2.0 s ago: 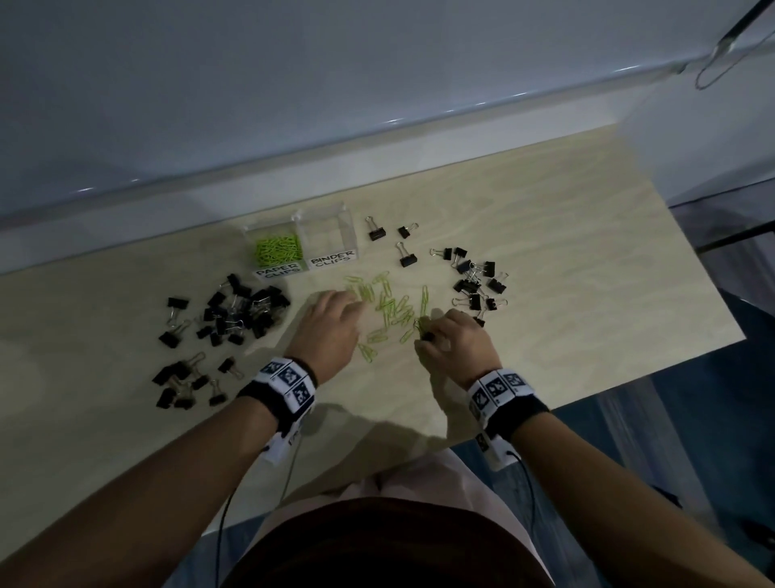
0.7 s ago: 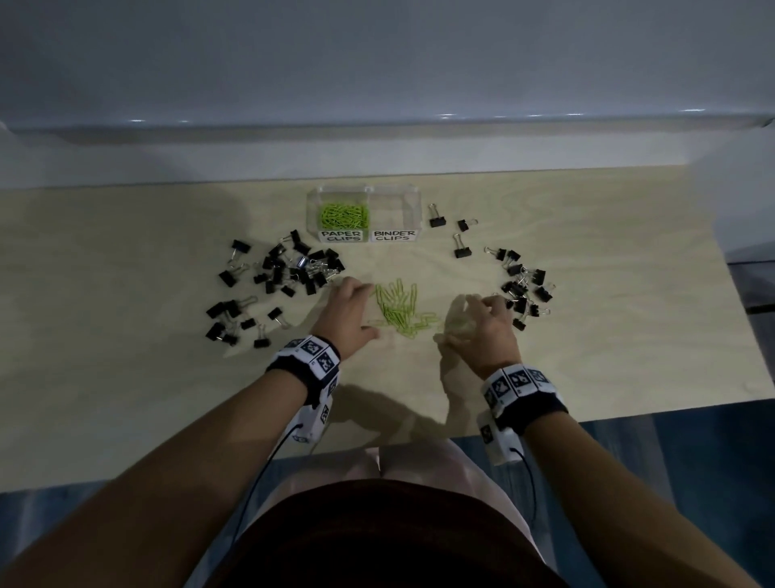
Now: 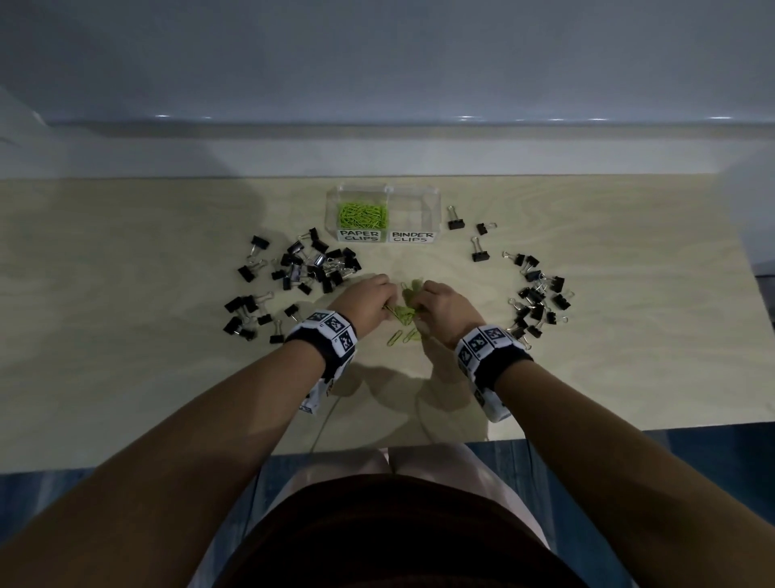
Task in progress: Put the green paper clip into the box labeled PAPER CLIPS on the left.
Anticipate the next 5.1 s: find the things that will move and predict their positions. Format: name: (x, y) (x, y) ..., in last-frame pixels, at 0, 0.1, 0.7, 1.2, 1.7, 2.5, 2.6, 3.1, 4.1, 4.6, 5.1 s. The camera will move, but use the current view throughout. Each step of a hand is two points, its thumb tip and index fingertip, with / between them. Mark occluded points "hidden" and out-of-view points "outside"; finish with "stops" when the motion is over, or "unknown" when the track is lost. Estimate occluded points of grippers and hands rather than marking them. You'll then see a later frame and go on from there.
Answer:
bunch of green paper clips: (403, 306) (405, 301) (361, 212) hidden hidden hidden hidden hidden hidden hidden hidden
bunch of green paper clips: hidden hidden (400, 317) (400, 317) (407, 319) (361, 204) hidden hidden hidden hidden hidden
left hand: (391, 315)/(390, 308) (384, 314)/(383, 311) (344, 210)/(345, 210) (397, 346)/(391, 292) (399, 325)/(396, 317) (360, 217)/(354, 207) (361, 222)/(356, 204) (389, 343)/(379, 318) (398, 332)/(397, 329) (409, 331)/(405, 323) (413, 332)/(406, 326)
right hand: (421, 319)/(415, 310) (424, 314)/(414, 306) (373, 209)/(363, 205) (429, 312)/(400, 280) (427, 328)/(419, 317) (379, 202)/(368, 196) (391, 210)/(380, 202) (481, 347)/(481, 345) (447, 343)/(442, 336) (436, 332)/(431, 317) (434, 324)/(426, 314)

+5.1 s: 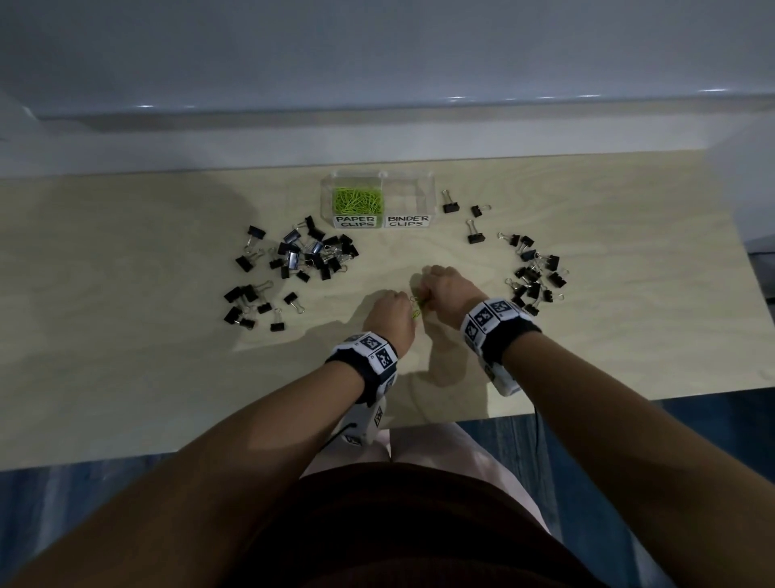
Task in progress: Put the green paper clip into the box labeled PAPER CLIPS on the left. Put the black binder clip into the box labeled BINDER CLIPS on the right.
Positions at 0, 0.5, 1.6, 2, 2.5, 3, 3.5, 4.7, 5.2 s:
few green paper clips: (417, 308) (406, 308) hidden hidden hidden (363, 192) hidden hidden hidden
bunch of black binder clips: hidden hidden hidden hidden hidden hidden (523, 239) (518, 260) (478, 193)
left hand: (412, 314)/(404, 309) (395, 310)/(393, 310) (405, 321)/(398, 314) (409, 296)/(407, 291) (392, 294)/(388, 296) (352, 187)/(351, 184) (463, 214)/(481, 199) (470, 230)/(472, 224) (438, 261)/(439, 255)
right hand: (432, 306)/(424, 297) (428, 309)/(429, 302) (432, 307)/(430, 298) (435, 306)/(436, 300) (429, 309)/(427, 298) (374, 188)/(371, 191) (475, 264)/(471, 260) (514, 263)/(508, 259) (466, 202)/(465, 197)

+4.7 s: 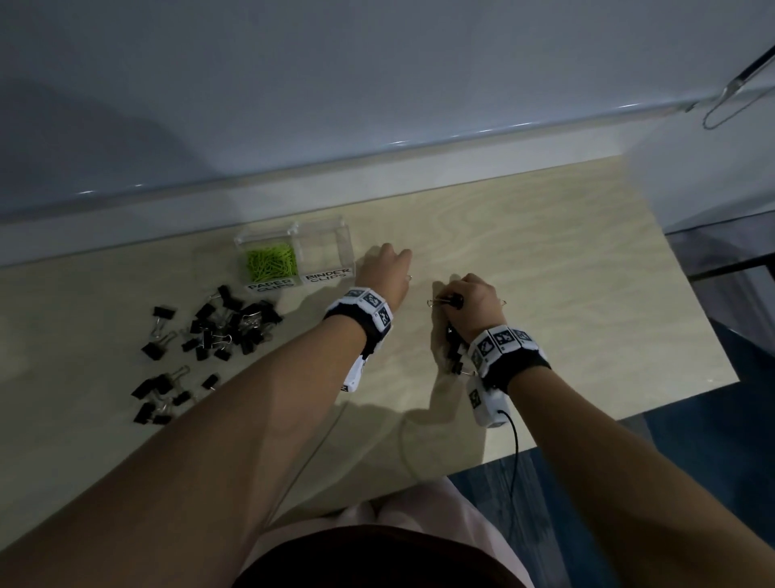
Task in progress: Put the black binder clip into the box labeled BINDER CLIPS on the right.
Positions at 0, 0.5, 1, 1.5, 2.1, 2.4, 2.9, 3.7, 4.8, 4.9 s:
bunch of black binder clips: (452, 301) (393, 245) hidden hidden hidden hidden hidden hidden hidden hidden
bunch of black binder clips: hidden hidden hidden (471, 320) (461, 324) (468, 304) (344, 244) hidden hidden hidden
bunch of black binder clips: hidden hidden hidden (457, 341) (426, 333) (425, 332) (367, 334) (388, 344) (335, 252) hidden
left hand: (399, 275)/(401, 267) (366, 317)/(368, 309) (330, 246)/(328, 241) (452, 351)/(460, 302) (418, 337)/(416, 325) (407, 333)/(428, 309) (372, 338)/(365, 328) (384, 362)/(391, 327) (335, 257)/(332, 239) (363, 307)/(365, 291)
right hand: (448, 304)/(442, 299) (384, 254)/(382, 249) (450, 286)/(432, 274) (477, 336)/(465, 307) (455, 335)/(458, 329) (454, 316)/(462, 311) (347, 257)/(337, 248) (434, 330)/(433, 332) (411, 363)/(408, 366) (409, 357)/(409, 357)

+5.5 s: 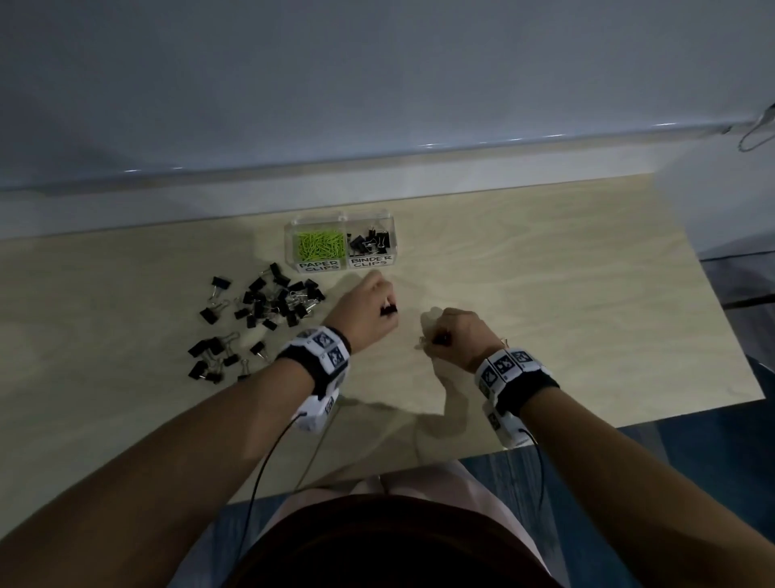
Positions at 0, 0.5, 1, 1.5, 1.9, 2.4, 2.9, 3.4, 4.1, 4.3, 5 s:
black binder clip: hidden (488, 367) (513, 358) (465, 336) (385, 230) hidden hidden hidden hidden hidden hidden
bunch of black binder clips: hidden hidden hidden hidden hidden (291, 311) (310, 327) (303, 327) (352, 242) hidden hidden
bunch of black binder clips: hidden hidden hidden hidden hidden (300, 304) (357, 313) (386, 315) hidden hidden hidden
black binder clip: hidden hidden hidden hidden hidden hidden hidden (375, 339) (375, 339) (376, 343) (361, 321)
left hand: (398, 315)/(390, 308) (377, 269)/(380, 256) (487, 376)/(499, 353) (432, 358)/(433, 350) (374, 243)/(368, 222) (304, 327)/(283, 297) (307, 326)/(309, 321) (307, 334)/(305, 329) (352, 260)/(349, 252) (319, 339)/(311, 335) (296, 335)/(296, 317)
right hand: (430, 348)/(437, 347) (426, 253)/(419, 240) (508, 366)/(500, 351) (462, 344)/(456, 340) (386, 233)/(384, 223) (315, 312)/(290, 283) (356, 324)/(354, 314) (380, 326)/(377, 323) (389, 320)/(376, 322) (383, 351)/(371, 348) (363, 322)/(358, 320)

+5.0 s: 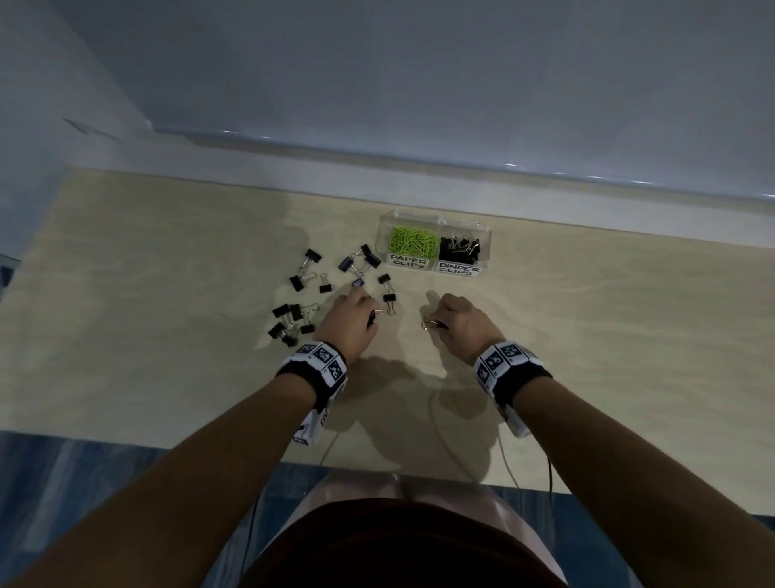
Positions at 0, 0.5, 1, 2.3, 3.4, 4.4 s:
black binder clip: (437, 324) (478, 274) hidden hidden hidden hidden
black binder clip: (372, 318) (400, 285) hidden hidden hidden hidden
black binder clip: hidden hidden hidden (293, 340) (457, 243) hidden
black binder clip: hidden hidden hidden (368, 329) (478, 245) hidden
bunch of black binder clips: (360, 258) (360, 258) (360, 258) (360, 258) (360, 258) (357, 281)
left hand: (373, 321)/(375, 304) (407, 287)/(407, 284) (343, 290)/(350, 278) (290, 347)/(301, 330) (453, 245)/(451, 238) (304, 294)/(307, 286)
right hand: (438, 326)/(432, 322) (470, 278)/(466, 271) (415, 295)/(404, 291) (371, 334)/(365, 329) (480, 252)/(477, 243) (364, 284)/(352, 280)

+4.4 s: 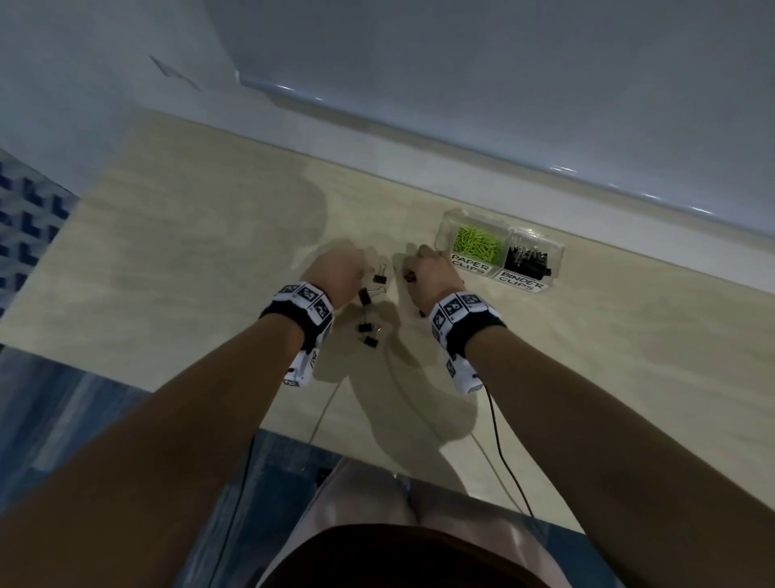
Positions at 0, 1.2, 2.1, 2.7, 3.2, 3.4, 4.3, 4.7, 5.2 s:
bunch of black binder clips: (412, 274) (544, 252) hidden hidden hidden hidden hidden hidden hidden
black binder clip: (371, 341) (371, 341) (368, 333) (388, 326) hidden hidden hidden hidden hidden
black binder clip: hidden (468, 345) (467, 349) (487, 338) (553, 252) hidden hidden hidden hidden
black binder clip: hidden hidden (383, 282) (383, 282) (383, 282) (383, 286) (383, 303) (387, 296) (392, 289)
left hand: (356, 278)/(360, 270) (418, 270)/(418, 271) (371, 337)/(379, 317) (388, 330)/(392, 326) (543, 242)/(542, 240) (491, 238)/(488, 236) (388, 307)/(388, 293) (390, 294)/(391, 287) (394, 295)/(396, 292)
right hand: (420, 279)/(406, 272) (535, 252)/(537, 244) (465, 358)/(462, 347) (485, 347)/(482, 338) (551, 256)/(555, 243) (537, 280)/(532, 267) (423, 341)/(420, 331) (463, 294)/(447, 278) (483, 315)/(472, 300)

